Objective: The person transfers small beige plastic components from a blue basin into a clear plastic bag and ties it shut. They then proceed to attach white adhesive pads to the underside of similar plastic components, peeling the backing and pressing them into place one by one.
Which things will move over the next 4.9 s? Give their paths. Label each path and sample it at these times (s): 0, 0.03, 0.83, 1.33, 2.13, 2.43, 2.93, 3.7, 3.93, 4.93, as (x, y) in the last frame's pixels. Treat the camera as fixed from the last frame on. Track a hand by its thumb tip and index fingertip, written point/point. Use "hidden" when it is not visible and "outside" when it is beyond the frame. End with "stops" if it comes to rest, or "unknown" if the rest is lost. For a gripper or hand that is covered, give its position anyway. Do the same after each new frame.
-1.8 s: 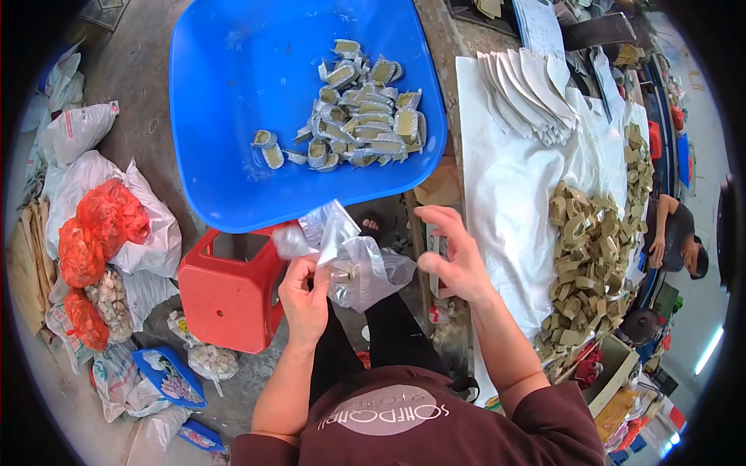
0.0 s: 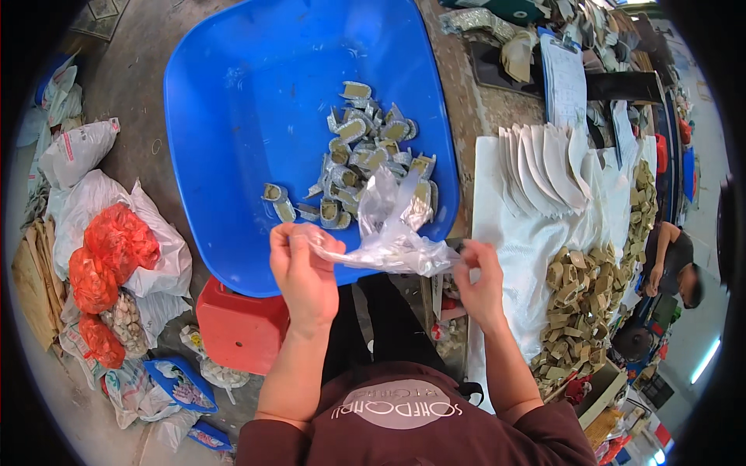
clear plastic bag with yellow smiley print: (389, 242) (386, 236) (363, 236) (365, 234) (371, 260) (381, 260) (388, 250) (368, 205) (354, 189) (308, 218)
bunch of beige components with silver glitter edges: (367, 157) (367, 157) (367, 157) (367, 157) (367, 157) (367, 157) (367, 157) (357, 142) (343, 138) (319, 122)
left hand: (299, 230)/(298, 228) (302, 226)/(302, 225) (316, 239)/(322, 214) (298, 235)/(297, 223) (278, 250)/(281, 235) (287, 296)/(289, 259) (327, 249)/(334, 250) (294, 213)/(310, 219) (290, 194)/(298, 198) (250, 211)/(275, 201)
right hand: (458, 268)/(464, 247) (456, 266)/(463, 242) (429, 215)/(423, 196) (454, 220)/(462, 206) (418, 252)/(430, 244) (446, 235)/(461, 231) (427, 239)/(446, 222) (408, 170)/(424, 153) (395, 140)/(404, 139) (330, 209)/(329, 205)

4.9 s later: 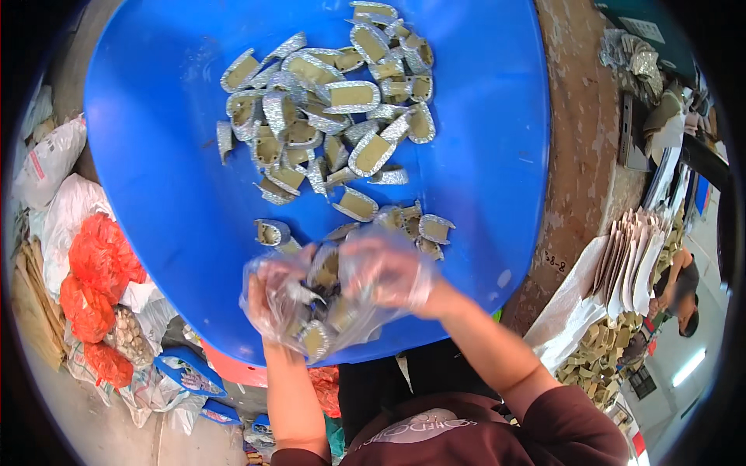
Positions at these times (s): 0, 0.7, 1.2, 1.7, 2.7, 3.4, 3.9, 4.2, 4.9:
clear plastic bag with yellow smiley print: (332, 294) (305, 234) (298, 203) (317, 201) (350, 205) (353, 281) (337, 260) (333, 243) (345, 249)
bunch of beige components with silver glitter edges: (326, 111) (326, 111) (326, 111) (350, 108) (361, 122) (361, 118) (361, 118) (361, 118) (301, 143)
left hand: (248, 275)/(279, 255) (207, 166)/(220, 159) (211, 75)/(196, 60) (322, 50)/(326, 55) (382, 99)/(396, 96) (355, 355)/(379, 320) (253, 236)/(244, 200) (245, 147)/(236, 119) (249, 173)/(251, 134)
right hand: (367, 296)/(362, 279) (386, 221)/(376, 209) (393, 188)/(391, 177) (436, 173)/(413, 159) (473, 154)/(429, 141) (448, 329)/(430, 327) (441, 221)/(456, 204) (423, 101)/(453, 99) (309, 150)/(307, 95)

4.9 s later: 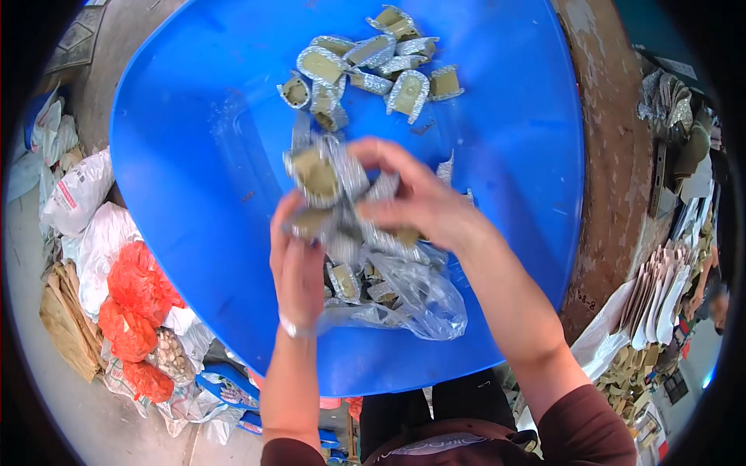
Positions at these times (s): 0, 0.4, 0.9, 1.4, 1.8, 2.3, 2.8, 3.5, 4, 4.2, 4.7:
clear plastic bag with yellow smiley print: (390, 291) (369, 289) (371, 290) (366, 285) (353, 292) (379, 313) (397, 307) (386, 303) (386, 303) (386, 303) (404, 286)
bunch of beige components with silver glitter edges: (344, 198) (355, 295) (338, 222) (338, 222) (338, 222) (338, 222) (338, 222) (355, 185) (336, 218) (381, 306) (392, 296)
left hand: (298, 237)/(294, 193) (350, 341)/(342, 309) (299, 343)/(295, 312) (295, 320)/(303, 298) (288, 345)/(292, 314) (347, 417)/(353, 394) (323, 410)/(314, 369) (297, 189)/(287, 180) (319, 227)/(331, 197) (382, 325)/(378, 283) (359, 359)/(354, 326)
right hand: (356, 221)/(346, 157) (372, 315)/(359, 286) (480, 240)/(485, 209) (399, 174)/(422, 140) (387, 255)/(386, 211) (478, 334)/(484, 325) (494, 336)/(494, 302) (387, 183)/(414, 149) (320, 249)/(325, 192) (383, 341)/(378, 296) (458, 301)/(456, 271)

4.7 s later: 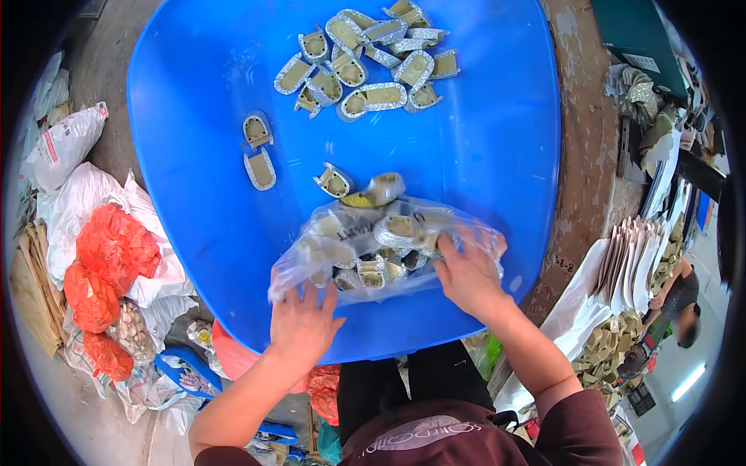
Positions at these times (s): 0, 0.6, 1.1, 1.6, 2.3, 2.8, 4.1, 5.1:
bunch of beige components with silver glitter edges: (379, 250) (379, 250) (356, 70) (378, 122) (395, 254) (382, 258) (386, 270) (386, 254)
left hand: (336, 321)/(335, 284) (256, 231)/(254, 184) (336, 42)/(306, 45) (379, 119)/(358, 81) (397, 297)/(395, 251) (340, 365)/(346, 335) (371, 298)/(365, 235) (314, 178)/(292, 149)
right hand: (439, 264)/(438, 234) (469, 177)/(490, 98) (367, 85)/(374, 25) (373, 154)/(381, 83) (437, 286)/(418, 257) (459, 305)/(447, 264) (389, 295)/(362, 235) (400, 138)/(421, 91)

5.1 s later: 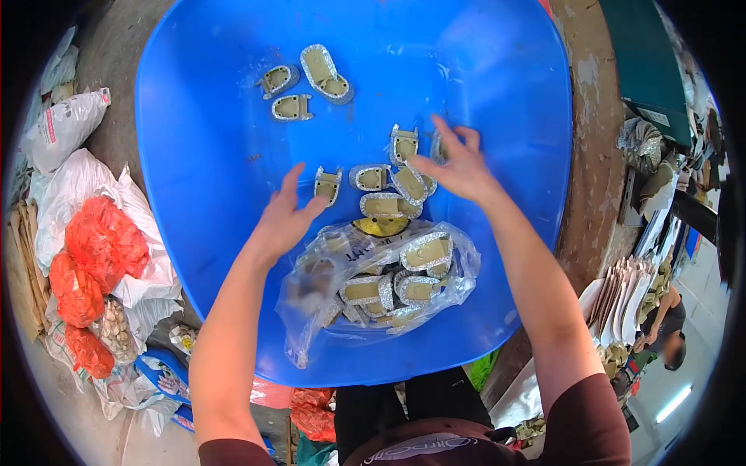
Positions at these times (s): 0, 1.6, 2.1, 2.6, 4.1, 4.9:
clear plastic bag with yellow smiley print: (379, 280) (379, 280) (379, 280) (379, 280) (372, 272) (395, 281)
left hand: (325, 201)/(303, 168) (271, 323)/(272, 292) (290, 158)/(318, 93) (304, 146)/(315, 102) (325, 192)/(340, 165) (378, 312)/(406, 277)
right hand: (413, 168)/(436, 123) (358, 250)/(325, 186) (359, 143)/(328, 89) (389, 153)/(387, 138) (429, 297)/(430, 270) (483, 315)/(486, 254)

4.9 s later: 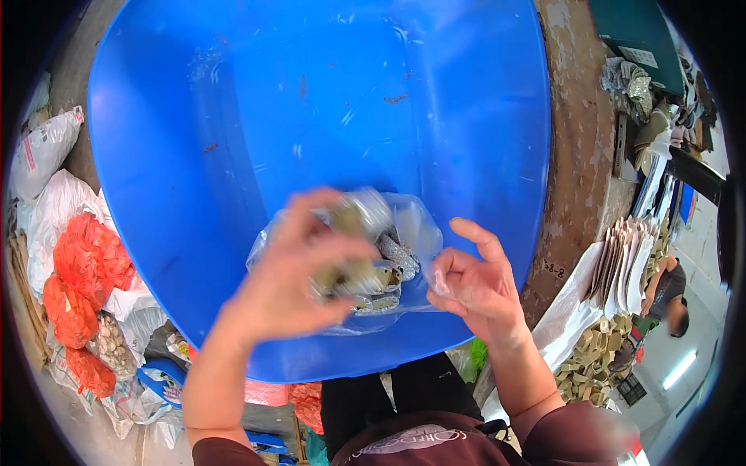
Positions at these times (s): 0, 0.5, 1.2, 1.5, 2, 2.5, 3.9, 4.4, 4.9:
clear plastic bag with yellow smiley print: (364, 262) (349, 260) (357, 259) (353, 233) (348, 235) (353, 225) (354, 219) (354, 218) (354, 211)
bunch of beige components with silver glitter edges: (356, 254) (351, 269) (363, 283) (351, 245) (343, 239) (349, 219) stops
left hand: (342, 298)/(367, 255) (316, 307)/(309, 284) (339, 401)/(334, 359) (425, 361)/(390, 308) (361, 325)/(323, 273) (366, 281)/(382, 267) (369, 243)/(381, 249) (363, 271)/(370, 263) (360, 252)/(358, 257)
right hand: (461, 292)/(457, 220) (456, 317)/(469, 257) (469, 336)/(478, 306) (378, 347)/(387, 287) (384, 360)/(395, 334) (377, 340)/(366, 327) (387, 253)/(386, 249) (386, 260)/(382, 254) (378, 302)/(383, 294)

